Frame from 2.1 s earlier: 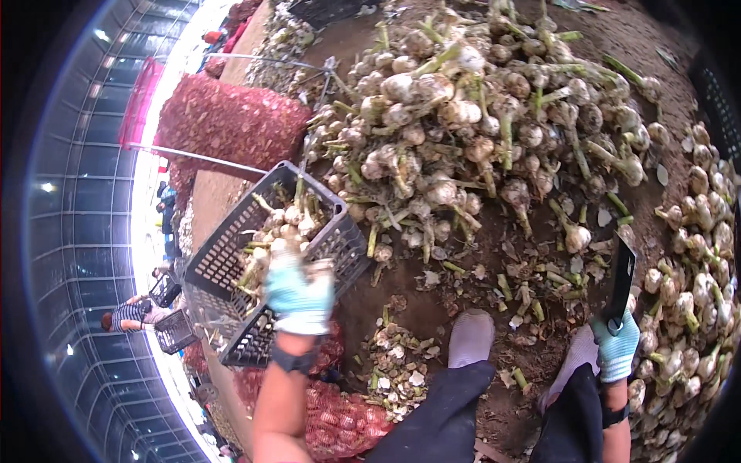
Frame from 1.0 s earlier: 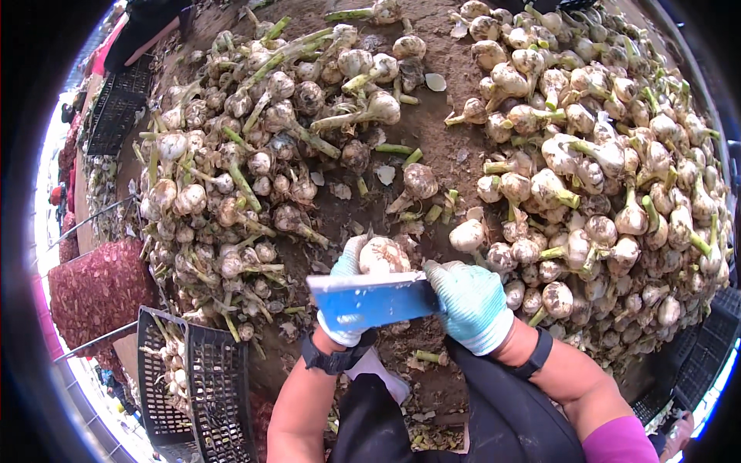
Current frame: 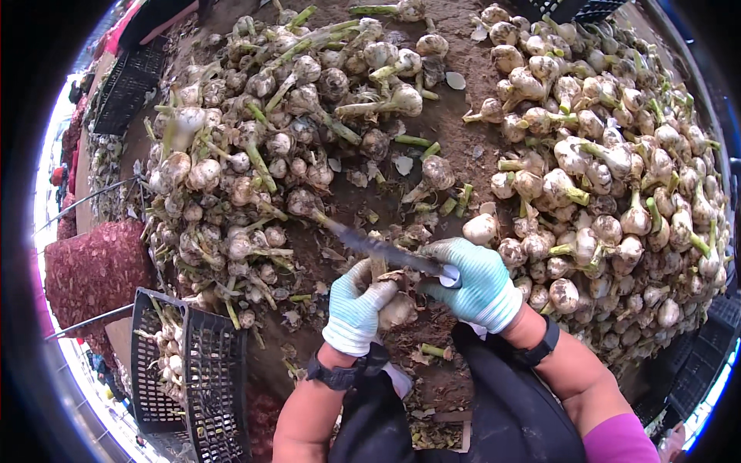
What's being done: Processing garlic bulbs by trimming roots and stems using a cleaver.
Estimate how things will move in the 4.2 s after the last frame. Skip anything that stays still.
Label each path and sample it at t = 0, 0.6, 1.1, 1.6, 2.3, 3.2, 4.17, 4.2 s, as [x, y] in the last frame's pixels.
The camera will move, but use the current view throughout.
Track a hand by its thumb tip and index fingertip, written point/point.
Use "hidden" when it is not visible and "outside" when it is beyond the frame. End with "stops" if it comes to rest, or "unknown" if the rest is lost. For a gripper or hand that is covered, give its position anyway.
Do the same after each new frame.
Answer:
cleaver: [382, 250] [509, 177] [392, 274] [466, 214] [362, 282] [383, 234] [399, 209] [407, 205]
dirt-stained garlic bulb: [438, 172] [430, 171] [416, 226] [385, 312] [362, 258] hidden hidden hidden
dirt-stained garlic bulb: [303, 203] [303, 203] [303, 203] [303, 203] [303, 203] [330, 237] [376, 291] [378, 288]
left hand: [393, 285]/[391, 264] [442, 189]/[404, 149] [419, 232]/[403, 206] [411, 342]/[381, 276] [360, 289]/[356, 274] [351, 259]/[333, 225] [414, 309]/[356, 250] [413, 306]/[349, 250]
right hand: [429, 288]/[424, 260] [480, 229]/[486, 222] [462, 268]/[456, 248] [455, 227]/[463, 217] [423, 275]/[410, 259] [419, 262]/[422, 247] [397, 289]/[399, 271] [396, 291]/[398, 270]

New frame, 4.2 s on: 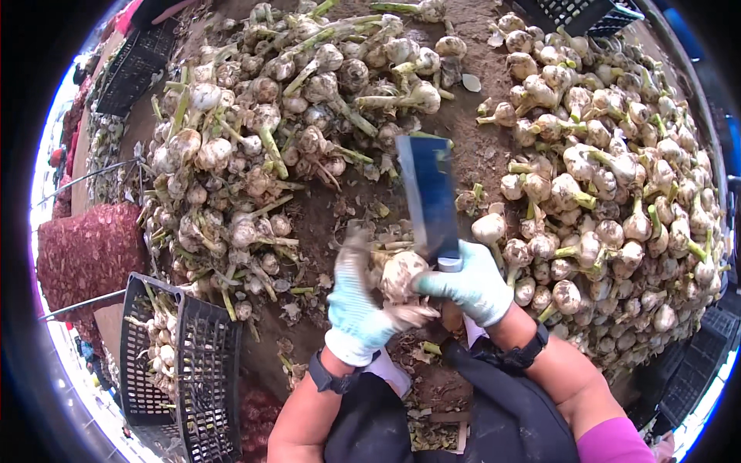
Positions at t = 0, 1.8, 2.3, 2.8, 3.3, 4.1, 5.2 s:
cleaver: [430, 197] [457, 197] [453, 194] [460, 198] [477, 202] [434, 220] [423, 229]
large garlic bulb with green stem: hidden hidden hidden hidden [269, 253] [297, 271] [433, 351]
garlic bulb with long pale stem: hidden [258, 227] [258, 227] [258, 225] [321, 244] stops
left hand: [430, 298]/[368, 238] [256, 267]/[213, 257] [300, 293]/[289, 272] [293, 255]/[266, 238] [258, 286]/[226, 271] [312, 324]/[283, 291] [424, 347]/[422, 308]
right hand: [415, 281]/[414, 262] [446, 254]/[457, 245] [448, 250]/[454, 240] [451, 257]/[458, 249] [464, 258]/[472, 253] [433, 278]/[440, 267] [447, 268]/[448, 257]

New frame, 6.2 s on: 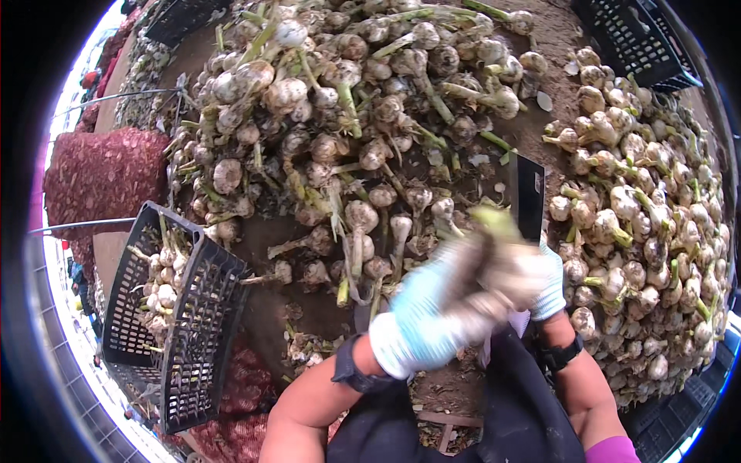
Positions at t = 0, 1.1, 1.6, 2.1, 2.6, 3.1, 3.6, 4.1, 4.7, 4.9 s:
cleaver: [528, 199] [393, 325] [508, 195] [444, 252] [504, 201] [518, 202] [501, 200] [418, 268] [459, 233] [453, 247]
garlic bulb with long pale stem: [361, 216] [419, 277] [429, 295] [429, 301] [602, 261] hidden hidden hidden hidden hidden
garlic bulb with dry stalk: hidden hidden hidden [305, 211] [305, 211] [289, 214] hidden hidden hidden hidden
garlic bulb with loose husk: hidden hidden hidden hidden hidden hidden hidden [346, 262] [463, 352] [421, 292]
left hand: [498, 279]/[490, 237] [409, 264]/[414, 245] [450, 339]/[433, 260] [427, 282]/[431, 260] [469, 270]/[452, 216] [276, 244]/[281, 223] [285, 228]/[282, 194] [370, 289]/[354, 243] [436, 326]/[482, 330] [436, 324]/[423, 252]
right hand: [503, 258]/[510, 255] [459, 311]/[456, 286] [477, 260]/[484, 252] [458, 307]/[464, 264] [492, 255]/[505, 247] [496, 256]/[508, 252] [478, 263]/[489, 254] [454, 291]/[456, 267] [489, 265]/[490, 254] [491, 280]/[491, 266]

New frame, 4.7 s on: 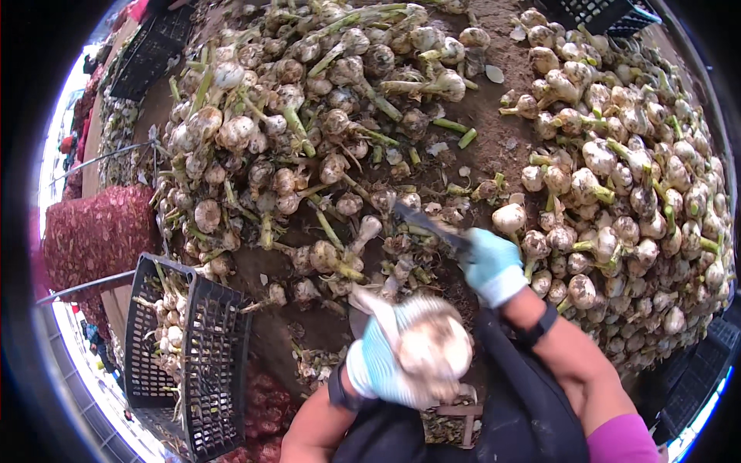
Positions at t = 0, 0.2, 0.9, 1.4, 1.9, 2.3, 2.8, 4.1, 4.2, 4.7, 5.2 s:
cleaver: [428, 226] [417, 242] [448, 203] [397, 253] [491, 169] [456, 204] [354, 319] [419, 272] [422, 235] [477, 186] [406, 233]
garlic bulb with loose husk: [434, 345] [390, 291] [397, 294] [403, 307] [673, 191] hidden hidden hidden hidden hidden hidden
garlic bulb with yellow-green stem: [324, 256] [324, 256] [324, 256] [324, 256] [324, 256] [327, 264] [361, 277] [403, 297] [404, 301] [634, 203] hidden
small brownish garlic bulb: [303, 259] [303, 259] [303, 259] [303, 259] [303, 259] [303, 259] [303, 259] [303, 259] [303, 259] [303, 259] [327, 256]
left hand: [395, 323]/[456, 319] [409, 321]/[387, 252] [428, 328]/[364, 251] [403, 293]/[401, 269] [423, 295]/[426, 265] [338, 270]/[313, 254] [355, 314]/[346, 270] [383, 266]/[405, 254] [400, 277]/[404, 260] [427, 311]/[432, 251] [344, 271]/[314, 239]
right hand: [465, 252]/[463, 240] [463, 267]/[459, 253] [440, 270]/[447, 259] [440, 289]/[437, 256] [478, 239]/[487, 229] [456, 262]/[467, 249] [428, 306]/[420, 289] [429, 309]/[429, 262] [442, 288]/[444, 247] [473, 247]/[482, 238] [438, 270]/[440, 249]

